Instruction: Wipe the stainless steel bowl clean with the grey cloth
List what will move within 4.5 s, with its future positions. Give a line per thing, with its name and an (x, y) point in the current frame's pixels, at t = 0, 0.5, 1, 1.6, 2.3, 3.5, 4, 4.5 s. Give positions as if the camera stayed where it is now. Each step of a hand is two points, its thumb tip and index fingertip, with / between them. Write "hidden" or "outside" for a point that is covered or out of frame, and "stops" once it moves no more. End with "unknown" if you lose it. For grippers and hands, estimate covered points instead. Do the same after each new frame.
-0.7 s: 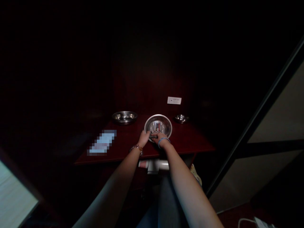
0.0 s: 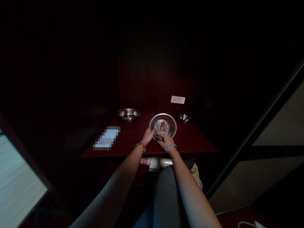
large stainless steel bowl with sticker: (163, 127) (163, 127) (162, 127) (161, 126) (159, 124) stops
grey cloth: (159, 136) (162, 138) (158, 134) (168, 129) (168, 132) (158, 134) (158, 134) (166, 134)
left hand: (154, 130)/(156, 127) (155, 130)/(157, 130) (154, 130)/(156, 130) (154, 128)/(154, 126) (151, 124)/(152, 126) (154, 127)/(155, 128) stops
right hand: (158, 141)/(156, 134) (160, 141)/(161, 138) (158, 140)/(159, 135) (168, 132)/(166, 128) (165, 132)/(162, 130) (159, 137)/(160, 130) (167, 131)/(165, 126) (175, 135)/(175, 130)

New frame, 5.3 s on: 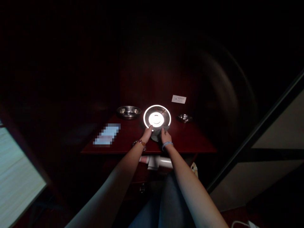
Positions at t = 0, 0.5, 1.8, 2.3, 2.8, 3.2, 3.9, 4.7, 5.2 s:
grey cloth: (158, 135) (166, 132) (165, 134) (163, 132) (161, 133) (165, 133) (163, 130) stops
right hand: (163, 128)/(161, 132) (170, 127)/(169, 127) (174, 131)/(168, 130) (164, 127)/(163, 127) (166, 127)/(163, 128) (172, 131)/(168, 127) (160, 128)/(159, 128) (168, 124)/(161, 123) (170, 128)/(163, 124)

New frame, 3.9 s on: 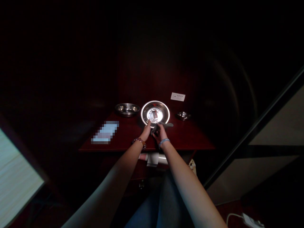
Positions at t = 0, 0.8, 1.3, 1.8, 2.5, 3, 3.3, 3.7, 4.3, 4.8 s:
right hand: (159, 125)/(158, 125) (166, 122)/(160, 120) (169, 126)/(161, 121) (167, 127)/(163, 122) (166, 126)/(163, 125) (159, 124)/(163, 126) (158, 125)/(159, 127) (159, 127)/(160, 128) stops

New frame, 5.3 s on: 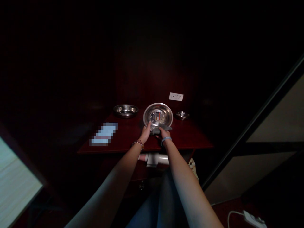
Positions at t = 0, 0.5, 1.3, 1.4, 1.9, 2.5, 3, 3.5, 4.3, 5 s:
left hand: (151, 121)/(153, 123) (149, 121)/(151, 123) (154, 122)/(154, 119) (156, 123)/(156, 121) (156, 126)/(158, 126) (153, 123)/(154, 127) (152, 121)/(153, 123) (159, 127)/(159, 126) (155, 125)/(156, 128) (152, 121)/(154, 126)

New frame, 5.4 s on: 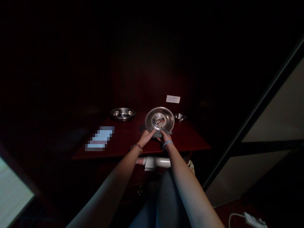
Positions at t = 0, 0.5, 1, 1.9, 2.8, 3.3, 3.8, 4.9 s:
left hand: (156, 129)/(156, 127) (154, 130)/(155, 130) (151, 128)/(151, 129) (153, 128)/(153, 126) (154, 131)/(155, 128) (152, 129)/(152, 128) (151, 129)/(150, 128) (149, 128)/(148, 125)

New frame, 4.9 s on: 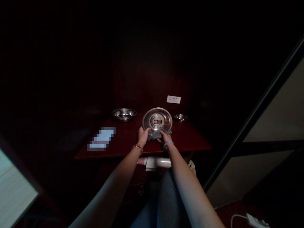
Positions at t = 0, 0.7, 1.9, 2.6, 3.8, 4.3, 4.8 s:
large stainless steel bowl with sticker: (157, 122) (157, 122) (156, 122) (156, 122) hidden (151, 120) (154, 121)

